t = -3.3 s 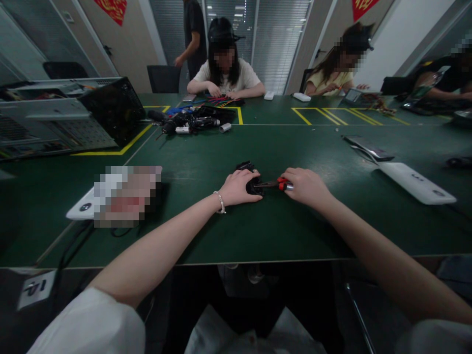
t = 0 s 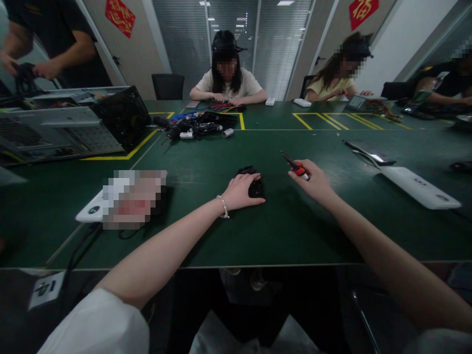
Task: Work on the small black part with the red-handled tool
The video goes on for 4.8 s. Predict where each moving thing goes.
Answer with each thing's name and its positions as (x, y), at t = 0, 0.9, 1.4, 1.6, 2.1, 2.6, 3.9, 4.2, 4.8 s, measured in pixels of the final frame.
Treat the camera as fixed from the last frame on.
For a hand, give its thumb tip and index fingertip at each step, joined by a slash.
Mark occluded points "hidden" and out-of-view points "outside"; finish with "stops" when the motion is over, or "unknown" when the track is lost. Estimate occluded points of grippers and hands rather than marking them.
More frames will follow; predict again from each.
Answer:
red-handled needle-nose pliers: (297, 168) (312, 163) (316, 163) (307, 165) (286, 181) (281, 184) stops
right hand: (290, 173)/(289, 166) (313, 158)/(301, 156) (308, 162)/(301, 160) (296, 170)/(296, 169) (291, 185)/(284, 179) (287, 188)/(280, 180) stops

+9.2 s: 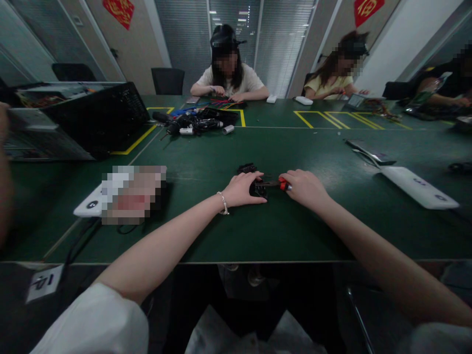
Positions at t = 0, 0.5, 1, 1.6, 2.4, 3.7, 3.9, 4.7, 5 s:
left hand: (266, 201)/(264, 175) (267, 202)/(264, 174) (266, 202)/(263, 176) (265, 202)/(263, 176) (265, 201)/(263, 176) (265, 201)/(258, 183) stops

